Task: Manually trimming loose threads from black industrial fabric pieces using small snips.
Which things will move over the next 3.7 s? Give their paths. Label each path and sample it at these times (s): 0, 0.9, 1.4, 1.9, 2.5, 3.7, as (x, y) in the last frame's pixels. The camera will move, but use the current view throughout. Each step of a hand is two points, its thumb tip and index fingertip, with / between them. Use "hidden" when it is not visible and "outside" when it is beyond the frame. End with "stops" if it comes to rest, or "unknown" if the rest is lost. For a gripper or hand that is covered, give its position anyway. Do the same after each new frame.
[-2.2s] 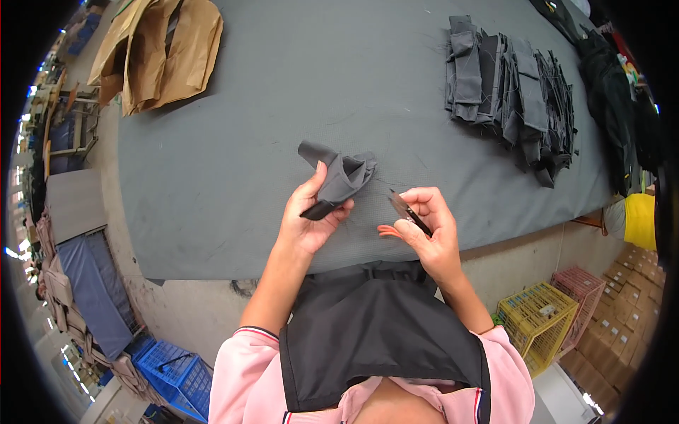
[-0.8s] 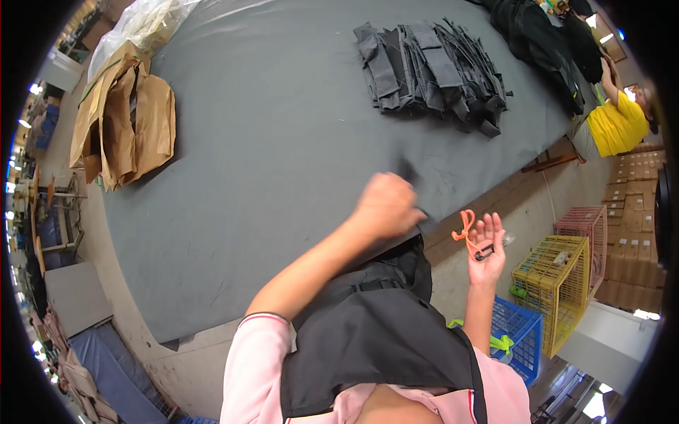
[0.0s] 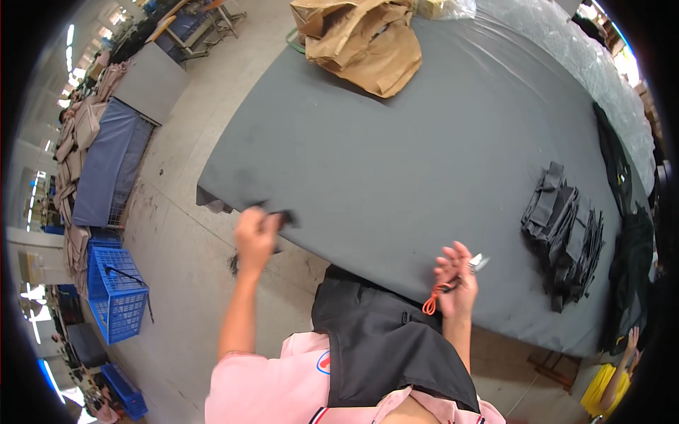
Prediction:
black thread snips with orange cord: (463, 275) (428, 234) (469, 261) (548, 220) (471, 252) (485, 248)
dark grey sewn fabric strip: (271, 219) (329, 187) (360, 168) (323, 135) (329, 135) (329, 135)
dark grey sewn fabric strip: (544, 196) (544, 196) (544, 196) (548, 198) (458, 210) (463, 245)
left hand: (281, 217)/(269, 225) (327, 201)/(316, 204) (355, 166)/(343, 176) (307, 151)/(318, 124) (472, 231)/(460, 210) (457, 236)/(463, 233)
right hand: (467, 257)/(454, 243) (423, 226)/(406, 221) (469, 248)/(455, 243) (543, 217)/(552, 215) (461, 245)/(465, 238) (476, 256)/(475, 246)

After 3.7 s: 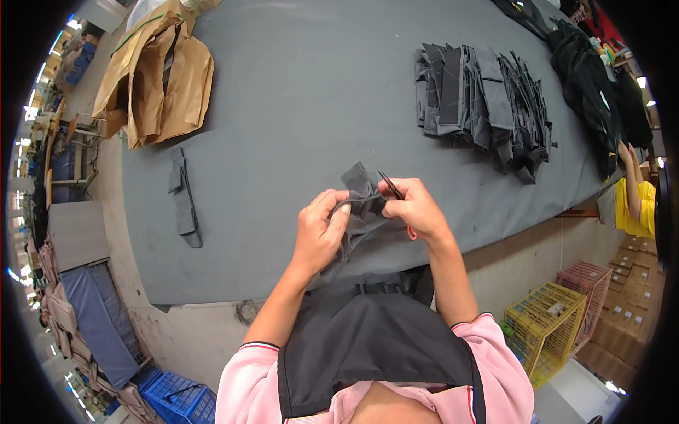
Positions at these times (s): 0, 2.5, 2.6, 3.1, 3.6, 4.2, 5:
black thread snips with orange cord: (393, 188) (342, 265) (341, 267) (341, 268) (373, 257) (383, 235) (354, 235)
dark grey sewn fabric strip: (361, 207) (318, 271) (318, 272) (319, 272) (343, 233) (335, 206) (343, 206)
left hand: (343, 206)/(349, 197) (334, 229)/(348, 251) (336, 231)/(350, 252) (339, 233)/(352, 257) (334, 228)/(338, 208) (336, 237)/(318, 200) (342, 241)/(327, 200)
right hand: (386, 204)/(379, 194) (369, 269)/(367, 262) (368, 271)/(366, 263) (367, 273)/(375, 267) (377, 259)/(363, 243) (372, 240)/(374, 219) (382, 238)/(375, 232)

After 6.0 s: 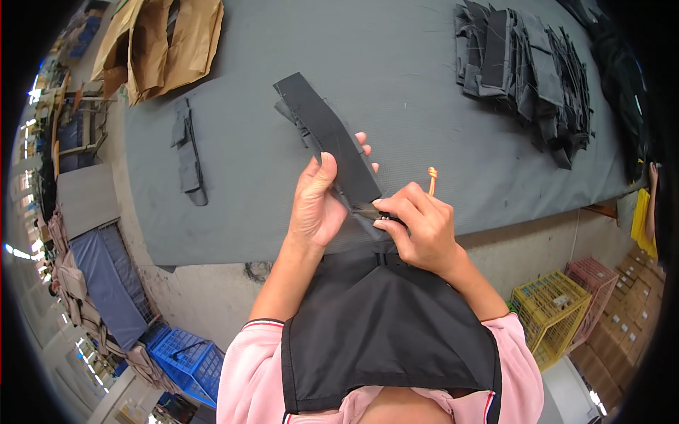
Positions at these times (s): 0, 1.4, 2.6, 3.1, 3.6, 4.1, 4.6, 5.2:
black thread snips with orange cord: (377, 213) (382, 194) (405, 195) (370, 204) (356, 206) (392, 202) (403, 173) (405, 175)
dark grey sewn fabric strip: (335, 148) (335, 157) (343, 164) (352, 169) (354, 169) (356, 177) (354, 185) (357, 190)
left hand: (320, 149)/(348, 133) (310, 156)/(345, 142) (318, 160)/(341, 155) (344, 168)/(372, 152) (348, 175)/(374, 155) (336, 158)/(359, 154) (345, 158)/(364, 159) (359, 168)/(367, 167)
right hand: (380, 219)/(384, 204) (379, 197)/(385, 186) (391, 196)/(397, 183) (364, 209)/(368, 193) (357, 212)/(361, 196) (364, 202)/(369, 186) (396, 182)/(405, 157) (400, 179)/(405, 164)

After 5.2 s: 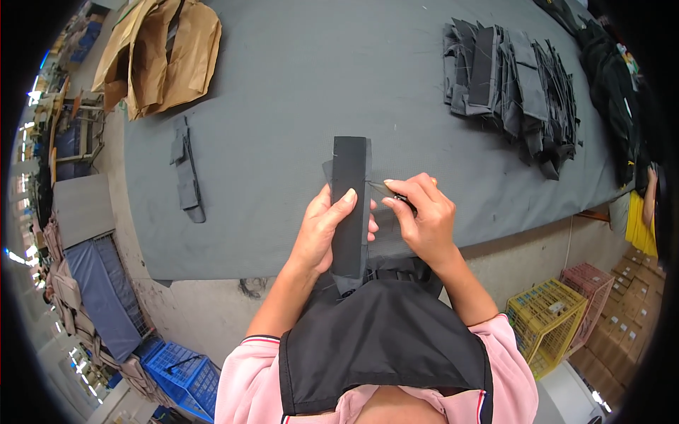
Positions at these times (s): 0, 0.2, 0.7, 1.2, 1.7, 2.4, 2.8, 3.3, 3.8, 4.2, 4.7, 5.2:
black thread snips with orange cord: (395, 195) (387, 193) (398, 178) (397, 200) (407, 175) (425, 192) (425, 190) (414, 177) (399, 196) (392, 197) (402, 197) (395, 217)
dark grey sewn fabric strip: (349, 210) (353, 210) (360, 215) (366, 222) (354, 221) (360, 185) (357, 183) (361, 208) (363, 208) (368, 208) stops
left hand: (350, 190)/(358, 188) (363, 201)/(364, 185) (373, 212)/(368, 183) (351, 181)/(375, 181) (377, 196)/(384, 183) (374, 199)/(375, 166) (373, 201)/(371, 165) (374, 195)/(370, 181) (378, 201)/(357, 174) (380, 206)/(355, 171) (380, 204)/(365, 174) (374, 206)/(373, 208)
right hand: (390, 199)/(394, 185) (386, 199)/(389, 185) (382, 183)/(388, 168) (395, 203)/(403, 184) (395, 183)/(397, 172) (414, 197)/(428, 176) (412, 190)/(423, 173) (399, 176)/(409, 160) (395, 200)/(400, 187) (391, 201)/(398, 189) (388, 201)/(397, 183) (391, 217)/(386, 208)

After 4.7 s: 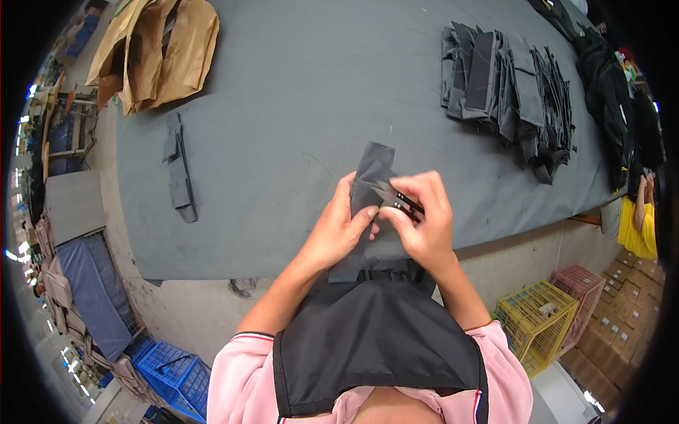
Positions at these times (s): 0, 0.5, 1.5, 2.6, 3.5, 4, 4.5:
black thread snips with orange cord: (398, 199) (390, 220) (397, 198) (390, 217) (370, 219) (414, 206) (397, 195)
dark grey sewn fabric strip: (365, 207) (365, 205) (360, 196) (352, 192) (364, 207) (360, 207) (357, 209)
left hand: (375, 207)/(360, 175) (369, 208)/(368, 210) (357, 206)/(359, 190) (353, 202)/(345, 180) (363, 225)/(359, 199) (357, 218)/(360, 195) (356, 224)/(363, 201)
right hand: (383, 204)/(393, 186) (385, 220)/(381, 211) (378, 203)/(385, 185) (384, 216)/(389, 203) (383, 225)/(377, 213) (407, 209)/(414, 194) (402, 206)/(409, 189)

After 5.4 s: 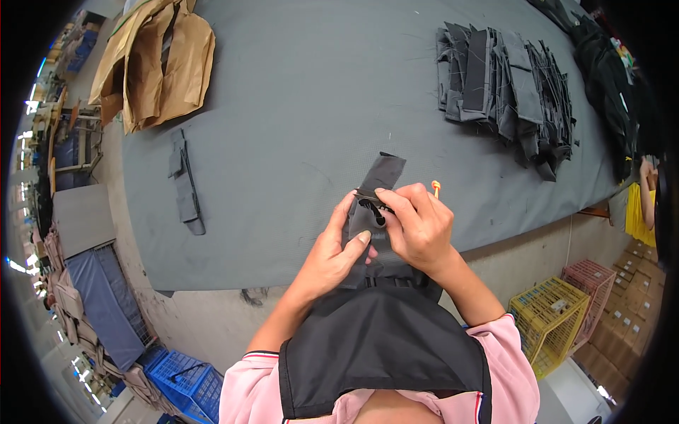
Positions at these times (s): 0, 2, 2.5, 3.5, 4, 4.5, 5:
black thread snips with orange cord: (379, 206) (371, 234) (373, 231) (355, 236) (372, 273) (347, 282) (372, 227)
dark grey sewn fabric strip: (367, 212) (303, 174) (301, 176) (326, 167) (327, 186) (328, 188) (321, 184)
left hand: (366, 233)/(355, 190) (295, 158)/(300, 155) (290, 163)/(295, 157) (318, 158)/(324, 150) (324, 160)/(328, 149) (320, 170)/(327, 162) (313, 167)/(318, 155)
right hand: (384, 210)/(384, 191) (373, 238)/(376, 226) (371, 234)/(376, 222) (369, 242)/(365, 228) (367, 251)/(359, 244) (354, 266)/(350, 264) (378, 235)/(376, 218)

